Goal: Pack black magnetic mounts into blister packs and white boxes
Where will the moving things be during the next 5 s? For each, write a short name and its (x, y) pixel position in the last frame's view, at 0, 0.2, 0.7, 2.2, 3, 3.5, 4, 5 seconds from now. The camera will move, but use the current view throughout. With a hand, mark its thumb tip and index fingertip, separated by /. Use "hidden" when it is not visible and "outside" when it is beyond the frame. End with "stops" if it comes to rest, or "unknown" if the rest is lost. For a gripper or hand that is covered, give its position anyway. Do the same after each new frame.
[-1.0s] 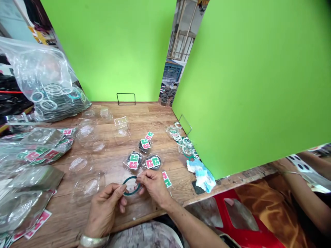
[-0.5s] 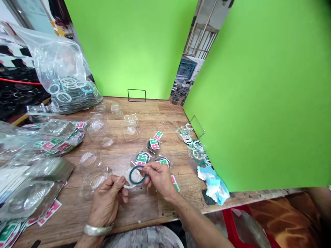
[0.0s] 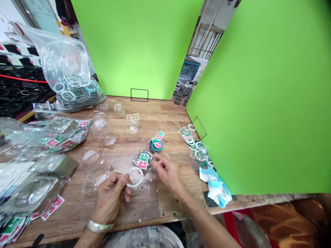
white ring: (135, 177) (143, 169) (146, 162) stops
red and green sticker card: (176, 185) (176, 185) (176, 185) (176, 185) (138, 200) hidden hidden (105, 197)
left hand: (131, 175)/(129, 182) (134, 177)/(133, 183) (133, 186)/(131, 188) (139, 196)/(137, 202) (139, 191)/(136, 196) unknown
right hand: (152, 162)/(150, 160) (147, 166)/(146, 175) (202, 155)/(199, 156) (179, 168)/(178, 172) (170, 160)/(168, 165) unknown

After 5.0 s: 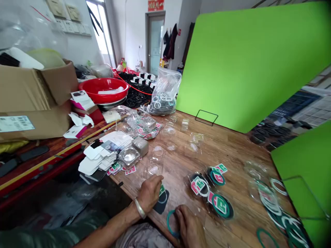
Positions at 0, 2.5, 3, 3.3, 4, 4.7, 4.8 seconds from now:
white ring: (202, 187) hidden (201, 179) stops
red and green sticker card: (161, 189) hidden (136, 172) stops
bright blue ring: (174, 223) (163, 186) stops
black mount in blister pack with white ring: (199, 186) hidden (200, 179) stops
right hand: (178, 209)/(175, 218) (217, 219)/(228, 208) (213, 207)/(227, 197) (178, 213)/(172, 208) (167, 208)/(165, 203) (159, 180)/(166, 172) (161, 186)/(166, 181)

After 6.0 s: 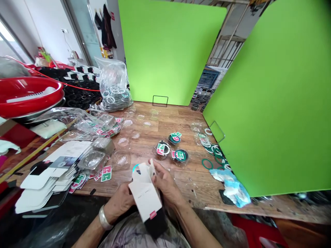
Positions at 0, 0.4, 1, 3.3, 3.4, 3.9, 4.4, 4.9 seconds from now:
teal ring: (181, 156) (181, 156) (181, 156) (185, 159) (185, 160) (175, 169) (163, 180) (151, 192)
black mount in blister pack with teal ring: (180, 156) (180, 156) (180, 156) (184, 159) (184, 159) (155, 163) (148, 168) (150, 174)
white printed box: (147, 198) (139, 185) (138, 200) (141, 171) (145, 170) (148, 173) (145, 171) (145, 171)
left hand: (146, 198)/(149, 185) (141, 184)/(134, 166) (137, 193)/(139, 179) (146, 178)/(134, 158) (146, 178)/(135, 158) (147, 182)/(142, 162) (146, 180)/(139, 163) (145, 180)/(138, 162)
right hand: (154, 178)/(148, 162) (150, 182)/(153, 162) (152, 181)/(147, 174) (182, 162)/(181, 151) (179, 163)/(179, 149) (155, 171)/(151, 160) (148, 188)/(145, 175) (156, 187)/(146, 179)

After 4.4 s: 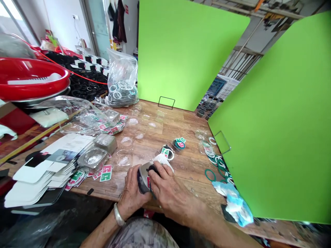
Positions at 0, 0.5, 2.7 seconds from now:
teal ring: (169, 190) (152, 201) hidden
black mount in blister pack with teal ring: (153, 175) (153, 181) (134, 191)
white printed box: (148, 177) (147, 177) (142, 182)
left hand: (148, 186)/(143, 167) (148, 187)/(142, 167) (149, 192)/(137, 172)
right hand: (153, 198)/(149, 183) (160, 197)/(150, 187) (134, 185)/(133, 183)

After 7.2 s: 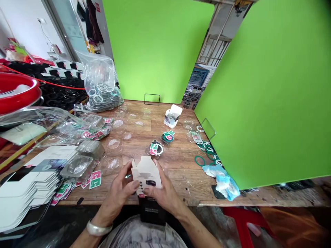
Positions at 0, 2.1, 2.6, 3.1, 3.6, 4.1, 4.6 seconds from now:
black mount in blister pack with white ring: (156, 149) (156, 149) (156, 149) (156, 148) (159, 153) (158, 178) (149, 174)
white printed box: (147, 183) (149, 217) (157, 161) (125, 173) (133, 173) (145, 183) (142, 180)
left hand: (135, 178)/(135, 162) (142, 191)/(146, 185) (134, 165)/(135, 160) (132, 180)/(113, 167) (137, 182)/(123, 165) (146, 192)/(140, 169) (145, 189)/(142, 167)
right hand: (147, 187)/(153, 158) (154, 199)/(152, 196) (151, 179)/(154, 164) (150, 155)/(155, 146) (156, 154)/(158, 143) (157, 193)/(148, 178) (151, 185)/(142, 171)

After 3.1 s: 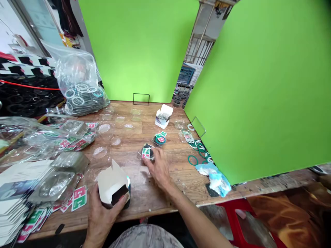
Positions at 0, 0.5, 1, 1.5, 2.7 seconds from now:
black mount in blister pack with white ring: (148, 153) (150, 157) (149, 192) (138, 185) (126, 190)
white printed box: (114, 187) (124, 186) (138, 195) (135, 192) (133, 188)
left hand: (123, 193)/(100, 180) (129, 195)/(112, 177) (140, 204)/(131, 180) (139, 200)/(134, 177) (133, 198)/(122, 180)
right hand: (142, 161)/(147, 151) (149, 159)/(150, 147) (152, 208)/(141, 191) (144, 197)/(134, 182) (125, 212)/(124, 208)

